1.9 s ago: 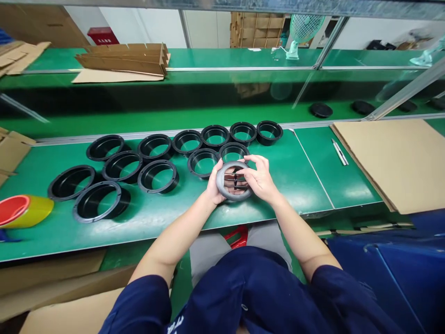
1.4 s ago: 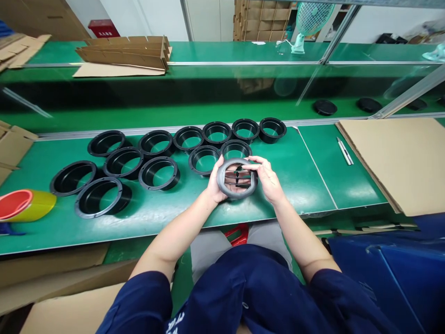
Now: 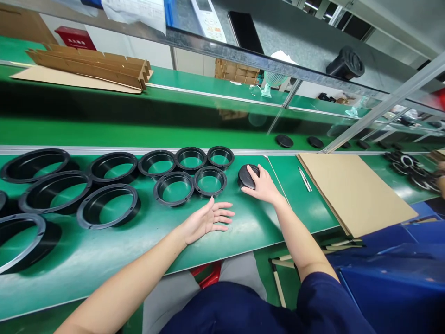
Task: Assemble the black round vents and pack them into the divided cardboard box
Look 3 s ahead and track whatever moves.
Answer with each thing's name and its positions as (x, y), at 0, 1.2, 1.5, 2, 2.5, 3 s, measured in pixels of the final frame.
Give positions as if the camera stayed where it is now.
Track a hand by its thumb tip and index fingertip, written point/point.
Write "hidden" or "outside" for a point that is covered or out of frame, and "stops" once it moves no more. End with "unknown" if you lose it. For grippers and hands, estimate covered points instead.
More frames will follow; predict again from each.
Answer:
black round louvered vent cover: (249, 175) (180, 264) outside outside outside outside
black flanged vent ring: (248, 180) (168, 295) hidden outside outside outside
left hand: (213, 195)/(232, 206) (188, 312)/(189, 250) outside outside outside outside
right hand: (241, 186)/(248, 165) (184, 250)/(178, 220) outside outside outside outside

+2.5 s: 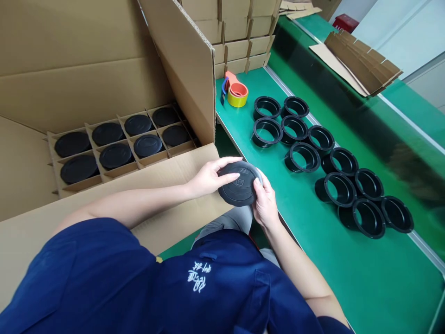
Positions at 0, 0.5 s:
black round louvered vent cover: (238, 184) (247, 186)
black flanged vent ring: (239, 188) (251, 191)
left hand: (240, 179)/(242, 161) (249, 178)/(251, 164)
right hand: (255, 180)/(253, 169) (265, 182)/(260, 171)

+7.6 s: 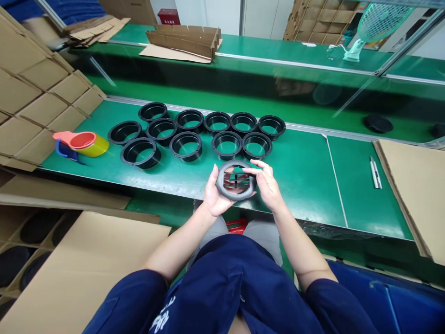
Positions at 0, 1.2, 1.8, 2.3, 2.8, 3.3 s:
black round louvered vent cover: (236, 180) (254, 161) (257, 164) (259, 164) (248, 174) (179, 196)
black flanged vent ring: (257, 146) (253, 167) (257, 171) (260, 170) (250, 181) (192, 198)
left hand: (217, 165)/(237, 167) (215, 168)/(227, 171) (235, 178)/(238, 174) (231, 171)/(237, 170) (243, 176)/(238, 166) (188, 203)/(178, 170)
right hand: (259, 174)/(244, 171) (245, 174)/(254, 148) (280, 155)/(279, 148) (244, 165)/(246, 148) (261, 170)/(260, 157) (200, 185)/(201, 170)

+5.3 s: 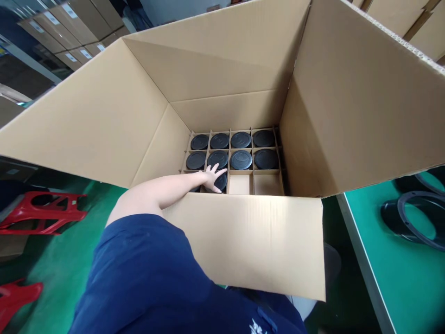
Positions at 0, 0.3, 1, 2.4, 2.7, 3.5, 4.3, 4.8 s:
left hand: (219, 195)/(225, 170) (221, 185)/(223, 162) (373, 303)/(400, 326) unknown

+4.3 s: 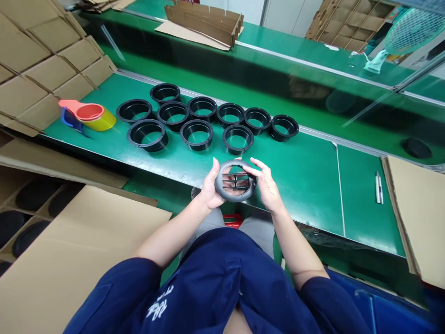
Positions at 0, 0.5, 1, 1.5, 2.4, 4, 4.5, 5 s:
black round louvered vent cover: (236, 181) (233, 177) (235, 133) (231, 156) (161, 206) (47, 267) (45, 268) hidden
black flanged vent ring: (238, 139) (238, 139) (234, 140) (231, 163) (169, 210) (71, 262) hidden hidden
left hand: (215, 157)/(240, 160) (219, 154)/(240, 160) (202, 143)/(222, 149) (198, 168)/(211, 176) (162, 232)/(165, 190) (70, 245)/(44, 234) outside (109, 188)/(105, 177)
right hand: (261, 177)/(243, 168) (236, 197)/(233, 174) (225, 153)/(231, 125) (225, 159)/(228, 135) (175, 200)/(178, 179) unknown

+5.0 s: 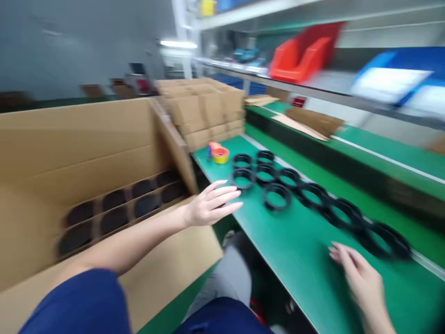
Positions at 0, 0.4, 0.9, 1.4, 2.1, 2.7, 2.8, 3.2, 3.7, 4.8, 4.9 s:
black round louvered vent cover: outside outside outside outside (392, 248) (394, 244) (402, 243) (400, 256) (392, 246) (391, 274) (388, 273)
left hand: (227, 209)/(241, 207) (359, 292)/(390, 299) unknown
right hand: (345, 251)/(339, 252) (409, 257)/(394, 258) outside outside (376, 284)/(358, 270) (388, 290)/(409, 269) (385, 294)/(401, 272) (414, 302)/(414, 280) (388, 299)/(384, 277) (435, 297)/(402, 273) (435, 299)/(403, 269)

